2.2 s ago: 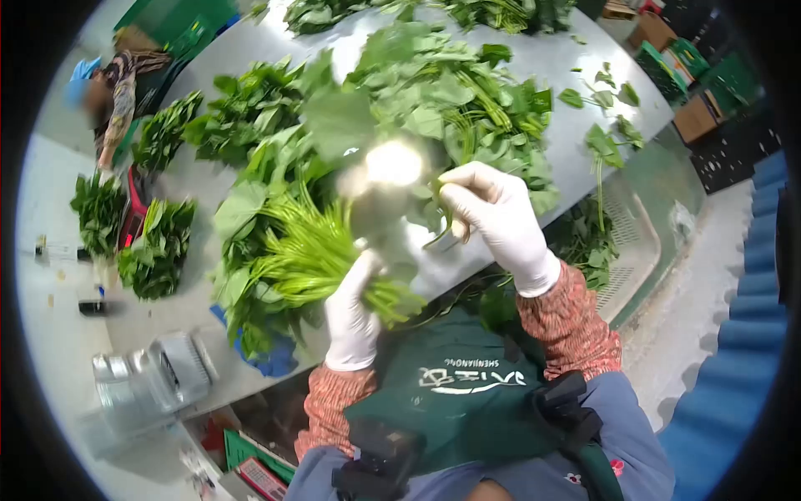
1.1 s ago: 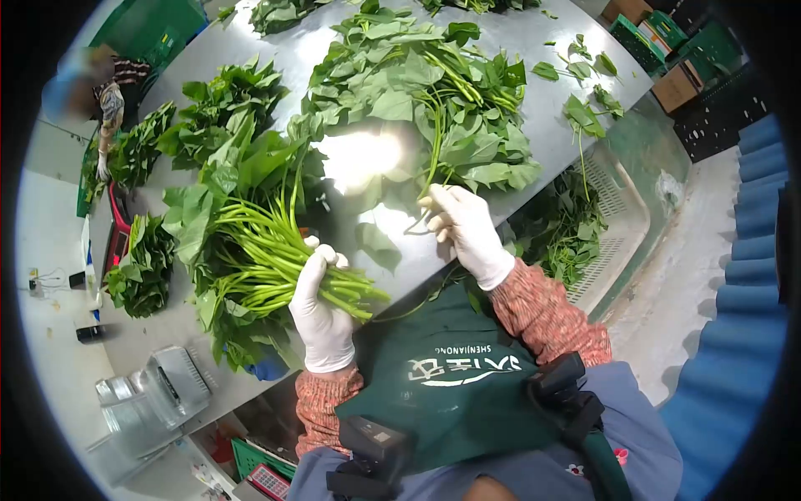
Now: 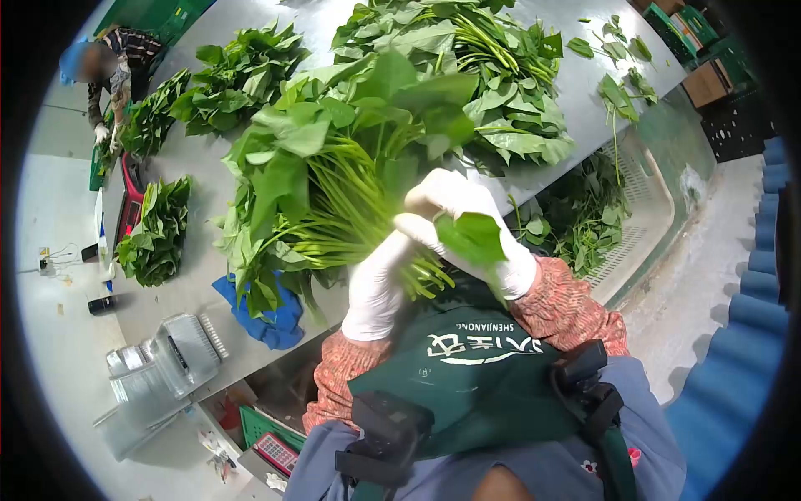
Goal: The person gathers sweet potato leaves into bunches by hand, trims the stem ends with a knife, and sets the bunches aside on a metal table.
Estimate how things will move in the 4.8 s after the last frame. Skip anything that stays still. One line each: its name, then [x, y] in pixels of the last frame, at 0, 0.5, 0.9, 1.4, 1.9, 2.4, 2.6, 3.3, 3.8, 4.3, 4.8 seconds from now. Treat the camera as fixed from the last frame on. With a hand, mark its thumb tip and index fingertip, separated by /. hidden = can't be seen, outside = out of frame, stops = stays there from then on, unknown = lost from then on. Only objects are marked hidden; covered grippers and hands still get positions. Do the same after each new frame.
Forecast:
large bunch of sweet potato leaves: [344, 188] [288, 204] [298, 205] [295, 198] [300, 210] [279, 164] [260, 144] [184, 221] [141, 310] [219, 316] [518, 270]
orange utility knife: hidden hidden hidden hidden hidden hidden hidden hidden [262, 217] [353, 131] [587, 202]
left hand: [413, 229]/[419, 211] [351, 219]/[352, 207] [389, 234]/[383, 212] [396, 228]/[398, 206] [412, 241]/[404, 207] [369, 210]/[383, 184] [390, 233]/[398, 200] [203, 201]/[193, 155] [98, 304]/[90, 299] [161, 271]/[160, 251] [557, 221]/[561, 223]
right hand: [410, 224]/[414, 202] [626, 153]/[584, 124] [397, 212]/[398, 192] [419, 204]/[409, 192] [416, 225]/[403, 198] [385, 249]/[367, 191] [354, 235]/[335, 197] [259, 270]/[283, 233] [286, 214]/[284, 187] [374, 165]/[366, 137] [580, 216]/[601, 205]

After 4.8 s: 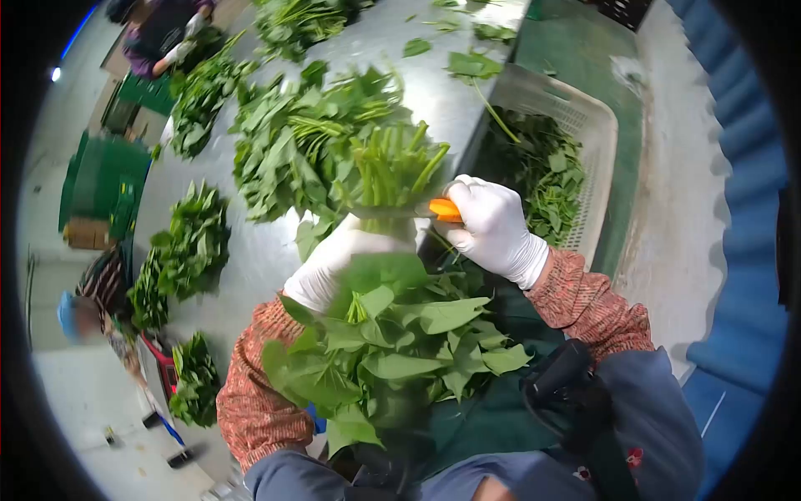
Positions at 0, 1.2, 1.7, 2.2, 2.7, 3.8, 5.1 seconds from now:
large bunch of sweet potato leaves: [388, 307] [382, 304] [178, 331] [180, 359] [198, 374] [194, 303] [159, 298]
orange utility knife: [432, 209] [557, 208] [406, 210] [250, 256] [219, 282] [380, 277] [258, 310]
left hand: [402, 250]/[411, 247] [391, 252]/[389, 206] [205, 303]/[185, 292] [203, 333]/[176, 320] [211, 354]/[190, 340] [174, 269]/[162, 275] [253, 288]/[242, 267]
right hand: [444, 220]/[451, 200] [549, 211]/[555, 212] [408, 218]/[409, 207] [254, 263]/[260, 255] [236, 299]/[236, 295] [381, 299]/[386, 293] [331, 128]/[339, 122]

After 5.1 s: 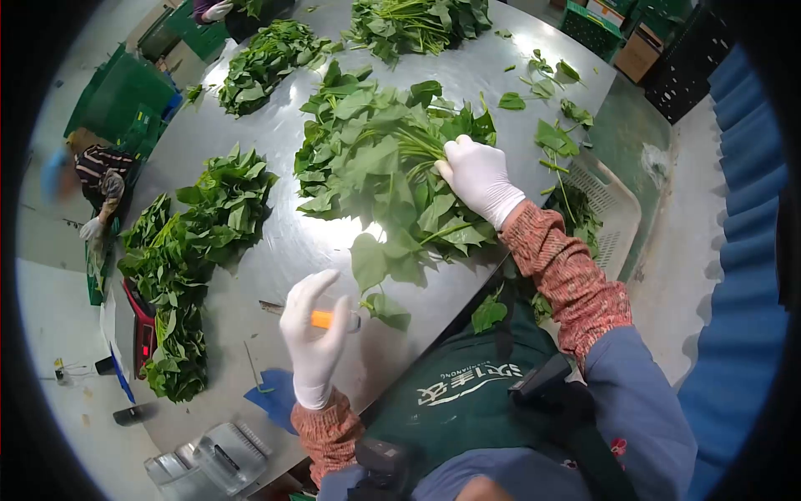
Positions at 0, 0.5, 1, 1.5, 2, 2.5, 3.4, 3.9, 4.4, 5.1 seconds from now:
small bunch of sweet potato leaves: [398, 157] [390, 181] [417, 242] [388, 240] [478, 217] [383, 231] [253, 297] [266, 303] [289, 296] [261, 312]
left hand: [337, 301]/[332, 277] [449, 234]/[450, 213] [479, 273]/[479, 255] [434, 254]/[440, 248] [486, 299]/[492, 298] [446, 266]/[461, 269] [345, 289]/[357, 268] [381, 291]/[402, 286] [393, 285]/[413, 282] [391, 269]/[399, 259]
right hand: [446, 161]/[454, 158] [470, 251]/[470, 244] [476, 261]/[481, 241] [559, 265]/[546, 258] [487, 271]/[465, 265] [569, 245]/[553, 238] [591, 197]/[567, 177] [478, 152]/[476, 136] [473, 184]/[464, 169] [471, 261]/[471, 248]

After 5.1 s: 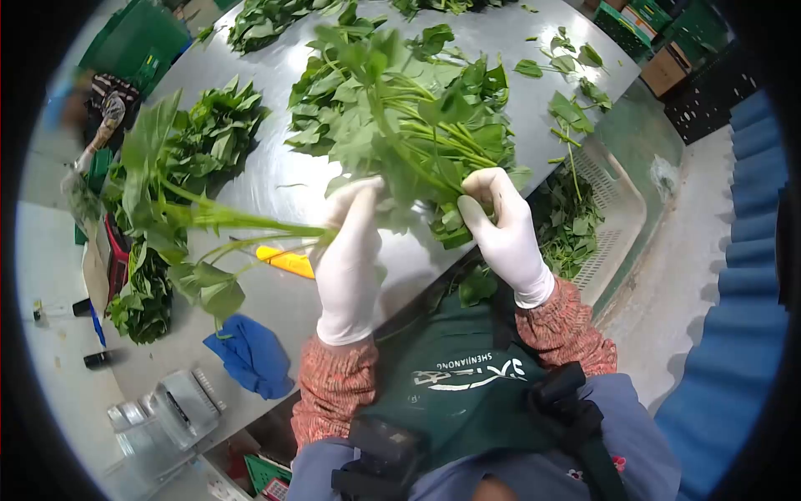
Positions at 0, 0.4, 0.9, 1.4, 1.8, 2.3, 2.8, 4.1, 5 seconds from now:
small bunch of sweet potato leaves: [206, 219] [244, 202] [228, 215] [244, 212] [225, 237] [212, 233] [220, 247] [262, 198] [302, 194]
left hand: [366, 189]/[378, 181] [384, 195]/[380, 181] [353, 186]/[345, 222] [366, 206]/[374, 190] [332, 201]/[334, 226] [333, 198]/[335, 219] [348, 212]/[346, 191] [346, 222]/[367, 222] [396, 237]/[394, 233]
right hand: [464, 202]/[467, 187] [482, 249]/[486, 240] [570, 198]/[525, 186] [448, 241]/[432, 237] [520, 199]/[507, 197] [450, 249]/[441, 232] [440, 246]/[437, 231] [490, 156]/[495, 147] [410, 253]/[406, 243]

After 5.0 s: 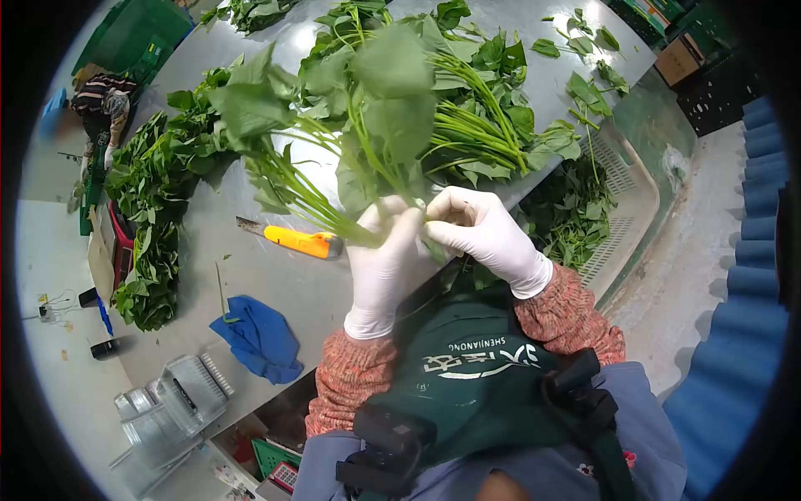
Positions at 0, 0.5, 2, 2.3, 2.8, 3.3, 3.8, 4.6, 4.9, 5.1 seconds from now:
small bunch of sweet potato leaves: [313, 169] [253, 172] [248, 217] [265, 218] [287, 195] [284, 198] [267, 221] [336, 175] [335, 175] [327, 187]
left hand: [414, 215]/[411, 210] [367, 205]/[365, 209] [348, 202]/[367, 184] [364, 208]/[378, 199] [393, 209]/[401, 206] [385, 203]/[398, 200] [405, 210]/[403, 208] [420, 227]/[419, 232] [436, 230]/[424, 240] [429, 222]/[426, 215]
right hand: [429, 232]/[424, 221] [644, 156]/[616, 131] [606, 152]/[587, 140] [525, 154]/[526, 144] [505, 161]/[505, 147] [502, 166]/[510, 157] [438, 240]/[446, 227] [426, 211]/[419, 206] [430, 217]/[425, 207] [438, 214]/[436, 209]

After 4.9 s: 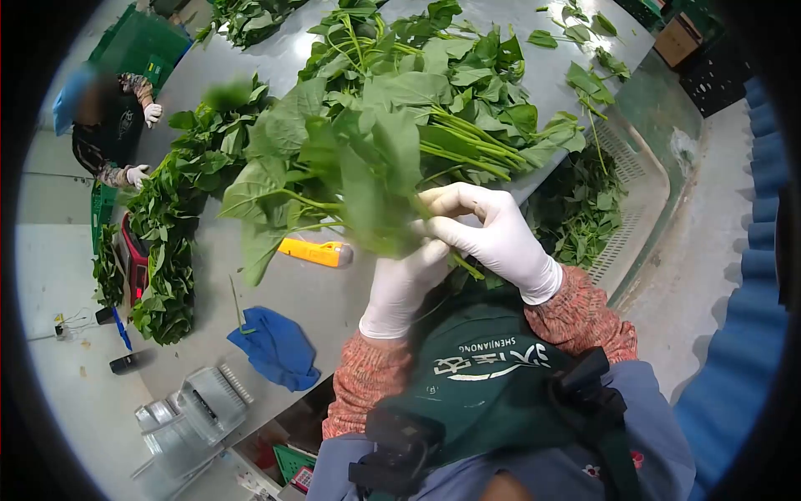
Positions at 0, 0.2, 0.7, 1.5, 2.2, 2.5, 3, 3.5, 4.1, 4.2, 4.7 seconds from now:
small bunch of sweet potato leaves: [338, 188] [332, 199] [302, 202] [278, 230] [298, 216] [299, 216] [324, 207] [282, 231] [275, 248] [287, 239] [276, 250]
left hand: [442, 236]/[431, 247] [435, 228]/[432, 221] [416, 216]/[410, 218] [409, 231]/[410, 207] [384, 217]/[409, 209] [405, 218]/[418, 210] [430, 229]/[439, 214] [363, 219]/[361, 215] [372, 224]/[386, 209] [377, 223]/[392, 212] [371, 222]/[384, 210]
right hand: [434, 224]/[430, 214] [442, 220]/[441, 215] [514, 184]/[500, 162] [479, 196]/[467, 173] [491, 175]/[494, 166] [472, 198]/[468, 184] [447, 243]/[455, 235] [631, 154]/[600, 132] [513, 160]/[512, 151] [517, 160]/[517, 151] [494, 156]/[484, 152]

